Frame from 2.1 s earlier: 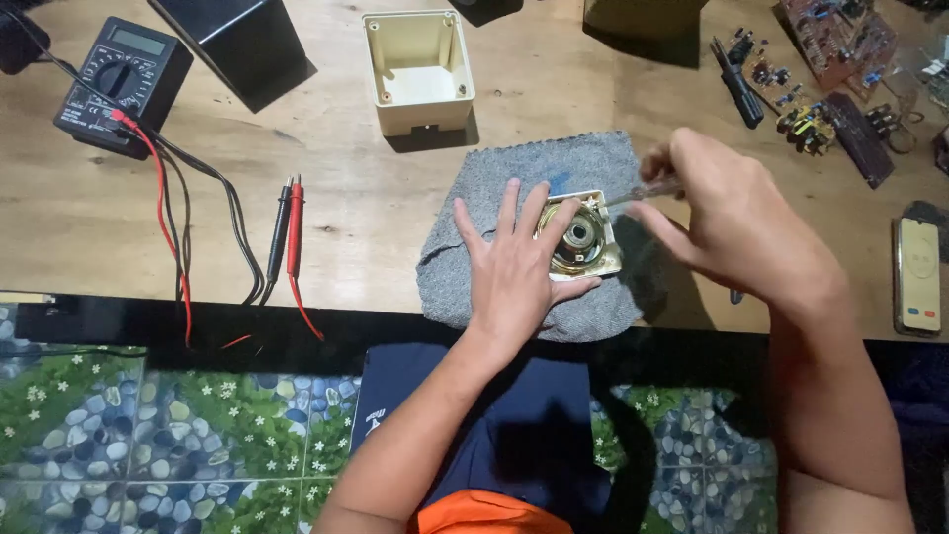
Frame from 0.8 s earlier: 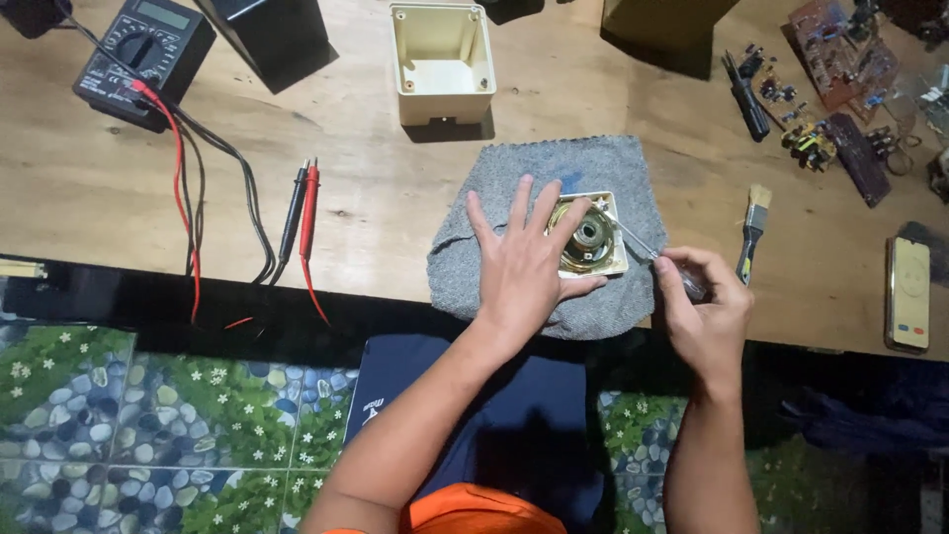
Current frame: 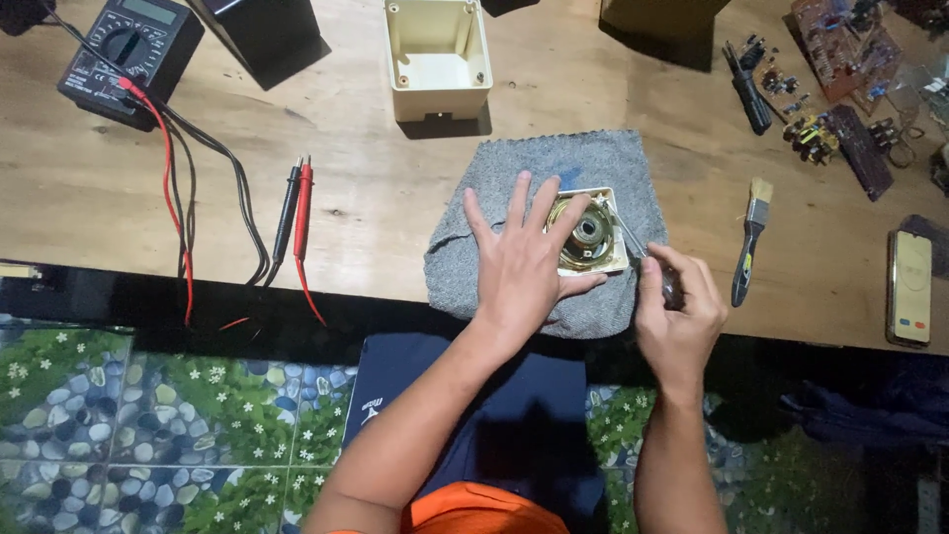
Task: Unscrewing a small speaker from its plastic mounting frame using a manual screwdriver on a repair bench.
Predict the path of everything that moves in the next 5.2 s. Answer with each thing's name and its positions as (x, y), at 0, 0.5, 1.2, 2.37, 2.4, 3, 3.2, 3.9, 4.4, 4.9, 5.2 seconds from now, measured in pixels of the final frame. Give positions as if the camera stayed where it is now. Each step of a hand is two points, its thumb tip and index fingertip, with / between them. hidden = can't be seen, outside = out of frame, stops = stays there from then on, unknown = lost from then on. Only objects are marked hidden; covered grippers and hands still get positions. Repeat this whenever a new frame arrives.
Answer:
clear-handled screwdriver: (645, 258) (727, 249) (616, 214) (706, 184) (708, 181) (639, 192) (631, 188) (633, 185) (632, 186) (626, 181) (624, 180)
left hand: (602, 281)/(586, 201) (609, 283)/(590, 177) (609, 282)/(561, 175) (620, 293)/(553, 185) stops
right hand: (648, 258)/(650, 247) (766, 234)/(747, 249) (624, 217)/(619, 203) (720, 160)/(694, 161) (730, 155)/(704, 157) (637, 167)/(662, 145) (630, 161)/(653, 143) (631, 148)/(656, 165) (631, 149)/(664, 174) (607, 158)/(632, 166) (613, 182)/(633, 156)

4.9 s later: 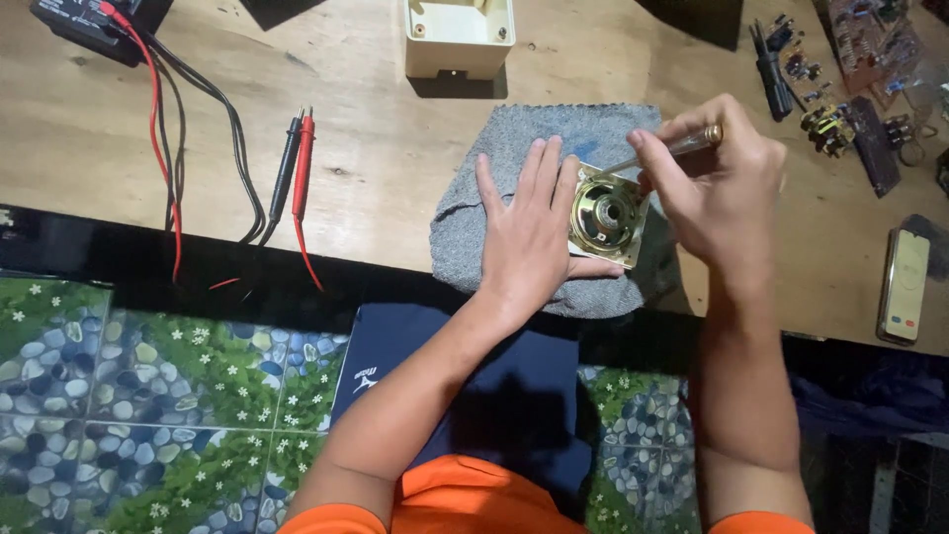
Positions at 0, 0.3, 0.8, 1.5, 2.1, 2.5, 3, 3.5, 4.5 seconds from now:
clear-handled screwdriver: (652, 154) (651, 153) (648, 152) (646, 153) (643, 152) (643, 154) (657, 163) (659, 171) (665, 187)
right hand: (635, 128)/(660, 138) (638, 154)/(663, 127) (647, 144)/(676, 130) (648, 152)/(674, 129) (649, 145)/(680, 134) (653, 163)/(657, 136) (676, 142)/(663, 127) (597, 177)/(602, 174) (675, 154)/(690, 134)

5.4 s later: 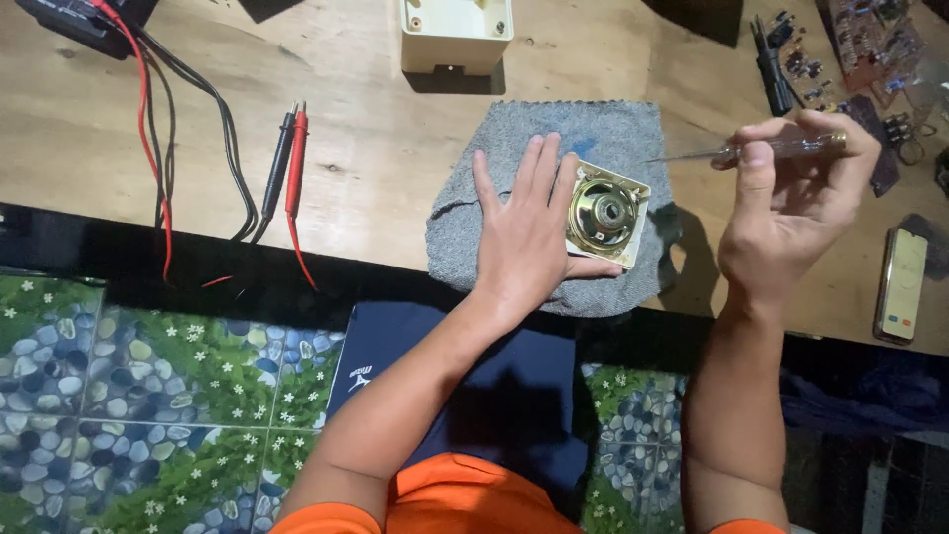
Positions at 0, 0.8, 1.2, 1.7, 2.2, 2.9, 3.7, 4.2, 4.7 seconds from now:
clear-handled screwdriver: (737, 153) (701, 155) (703, 154) (735, 154) (732, 154) (671, 156) (661, 152) stops
right hand: (764, 137)/(800, 125) (711, 141)/(762, 123) (716, 139)/(765, 122) (753, 136)/(809, 120) (749, 135)/(802, 120) (680, 141)/(724, 118) (663, 141)/(706, 117) stops

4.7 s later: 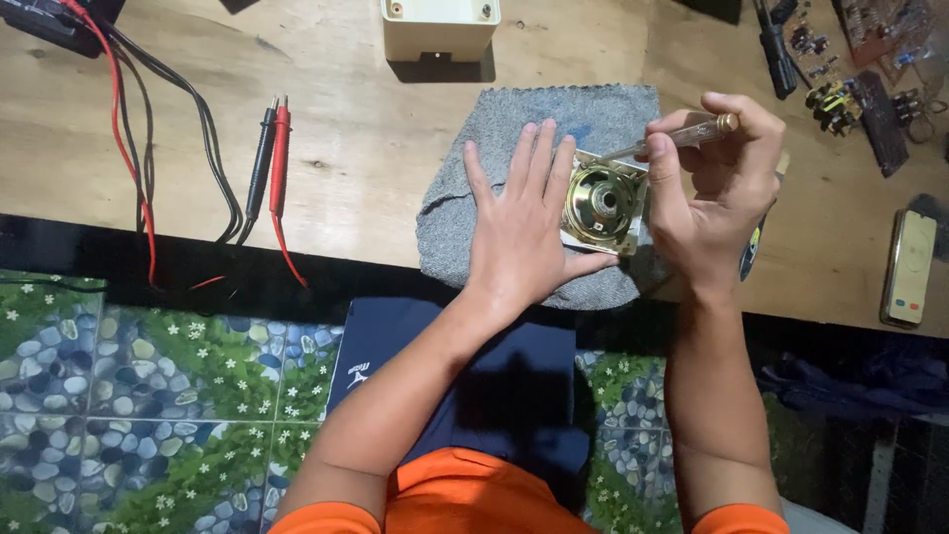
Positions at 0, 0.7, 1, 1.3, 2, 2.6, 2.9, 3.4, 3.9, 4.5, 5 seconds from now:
right hand: (660, 132)/(706, 103) (636, 117)/(706, 119) (641, 109)/(716, 117) (642, 115)/(707, 107) (647, 136)/(656, 132) (646, 130)/(676, 124) (644, 129)/(673, 121) (651, 128)/(681, 128) (625, 125)/(680, 134) (640, 144)/(667, 119) (623, 161)/(662, 126)

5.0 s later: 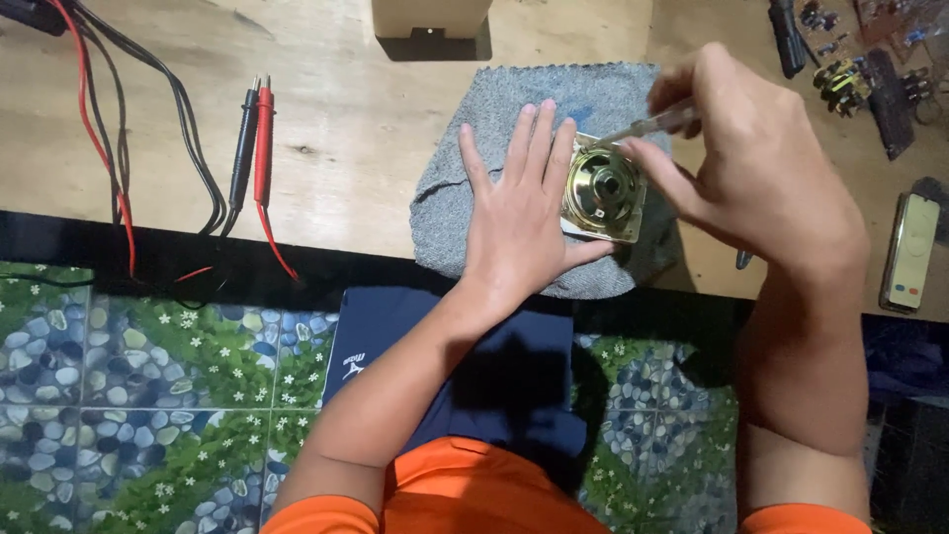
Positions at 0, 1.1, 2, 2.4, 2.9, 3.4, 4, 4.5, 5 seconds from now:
left hand: (617, 247)/(569, 117) (623, 246)/(568, 116) (558, 260)/(533, 176) (573, 280)/(548, 181) (591, 253)/(555, 114) (608, 265)/(564, 117) (607, 249)/(564, 122) stops
right hand: (625, 145)/(667, 107) (640, 111)/(688, 82) (640, 121)/(676, 98) (643, 123)/(675, 95) (643, 138)/(654, 109) (647, 113)/(670, 85) (636, 129)/(646, 86) (648, 115)/(668, 79) (648, 132)/(653, 103)

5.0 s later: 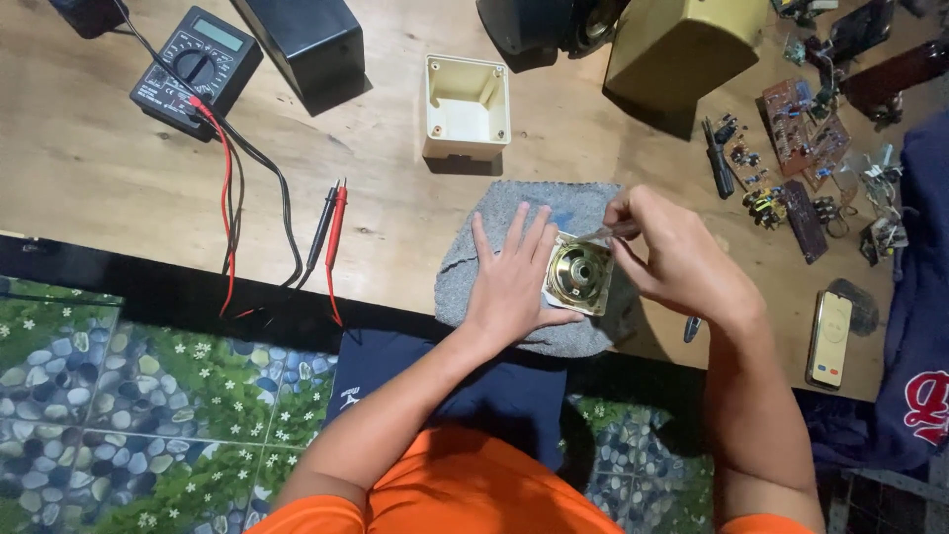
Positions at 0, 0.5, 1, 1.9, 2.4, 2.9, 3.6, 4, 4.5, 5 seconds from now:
right hand: (610, 242)/(613, 224) (611, 232)/(621, 212) (606, 248)/(607, 223) (610, 242)/(613, 217) (615, 229)/(629, 212) (613, 244)/(615, 224) (608, 244)/(617, 224) (608, 232)/(619, 217) (607, 243)/(609, 223) (611, 232)/(621, 213)

